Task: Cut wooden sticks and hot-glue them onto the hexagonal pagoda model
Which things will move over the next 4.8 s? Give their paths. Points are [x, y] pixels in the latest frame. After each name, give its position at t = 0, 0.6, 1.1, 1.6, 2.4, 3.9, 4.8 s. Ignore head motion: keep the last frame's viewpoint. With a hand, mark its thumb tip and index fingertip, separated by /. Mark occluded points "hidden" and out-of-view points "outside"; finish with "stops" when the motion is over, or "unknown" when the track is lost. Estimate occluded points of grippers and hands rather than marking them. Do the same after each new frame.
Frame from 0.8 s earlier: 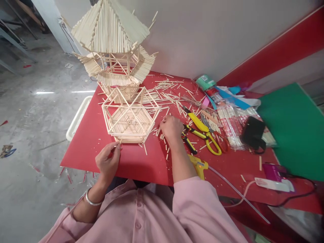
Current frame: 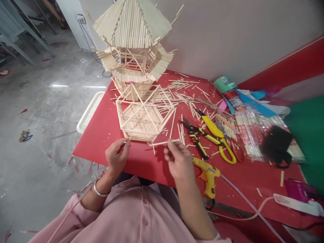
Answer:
thin wooden stick: [165, 142] [140, 141] [140, 141] [140, 141] [140, 141] [139, 141] [138, 138]
right hand: [167, 140]/[167, 144] [145, 141]/[145, 144] [145, 141]/[145, 145] [144, 141]/[144, 145] [144, 142]/[144, 146] [137, 146]/[135, 140] [133, 139]/[131, 137]

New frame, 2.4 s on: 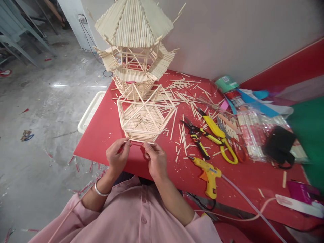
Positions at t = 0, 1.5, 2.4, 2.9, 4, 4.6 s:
right hand: [145, 142]/[145, 146] [139, 146]/[136, 140] [134, 139]/[132, 136] stops

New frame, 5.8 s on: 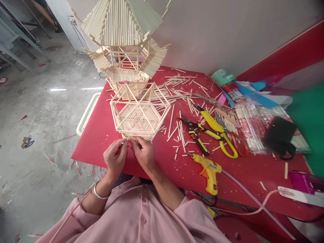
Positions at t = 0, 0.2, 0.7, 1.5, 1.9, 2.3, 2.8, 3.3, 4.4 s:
thin wooden stick: [137, 138] [137, 138] [135, 142] [145, 143] [148, 142] [146, 142] [146, 142] [146, 142] [145, 145]
left hand: [125, 142]/[127, 140] [125, 142]/[127, 140] [124, 146]/[125, 143] [139, 150]/[143, 147] [146, 150]/[151, 140] [144, 147]/[152, 140] [143, 146]/[152, 141] [143, 146]/[152, 140] [145, 146]/[144, 152]
right hand: [131, 140]/[130, 136] [131, 139]/[130, 136] [134, 147]/[132, 143] [152, 140]/[155, 139] [149, 141]/[152, 140] [147, 140]/[150, 139] [148, 140]/[151, 139] [148, 141]/[151, 140] [147, 149]/[146, 148]

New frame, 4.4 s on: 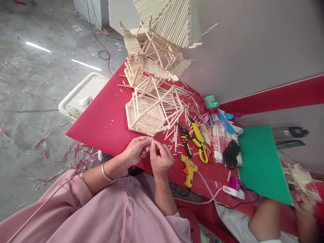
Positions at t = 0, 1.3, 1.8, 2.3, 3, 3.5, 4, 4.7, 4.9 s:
yellow hot glue gun: [189, 167] [189, 167] [189, 167] [189, 167] [190, 165] [187, 163] [163, 145] [164, 145] [168, 149]
thin wooden stick: [152, 138] hidden hidden hidden [143, 138] [142, 138] [142, 136] [140, 136] [142, 140]
left hand: [154, 138]/[150, 143] [139, 141]/[141, 140] [144, 141]/[141, 140] [143, 138]/[139, 136] [144, 136]/[139, 136] [144, 135]/[140, 135] [144, 133]/[141, 134] [140, 133]/[139, 137] [139, 138]/[138, 143]
right hand: [154, 141]/[152, 140] [152, 144]/[151, 137] [150, 144]/[155, 132] [150, 148]/[148, 140] [188, 172]/[192, 170] [178, 169]/[180, 168] [160, 146]/[167, 145] [161, 147]/[166, 147] [162, 151]/[167, 152]

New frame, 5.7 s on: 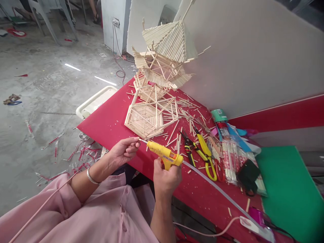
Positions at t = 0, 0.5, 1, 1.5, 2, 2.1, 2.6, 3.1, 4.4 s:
yellow hot glue gun: [167, 154] [166, 155] [173, 159] [177, 162] [178, 165] stops
left hand: [139, 140]/[135, 144] [139, 140]/[135, 143] [139, 136]/[137, 139] [140, 135]/[140, 135] stops
right hand: [163, 157]/[164, 161] [162, 157]/[163, 161] [164, 160]/[170, 164] [181, 168]/[185, 169] [149, 137]/[149, 132] [148, 136]/[147, 131] [148, 137]/[145, 130] [148, 136]/[145, 129] [145, 137]/[145, 129]

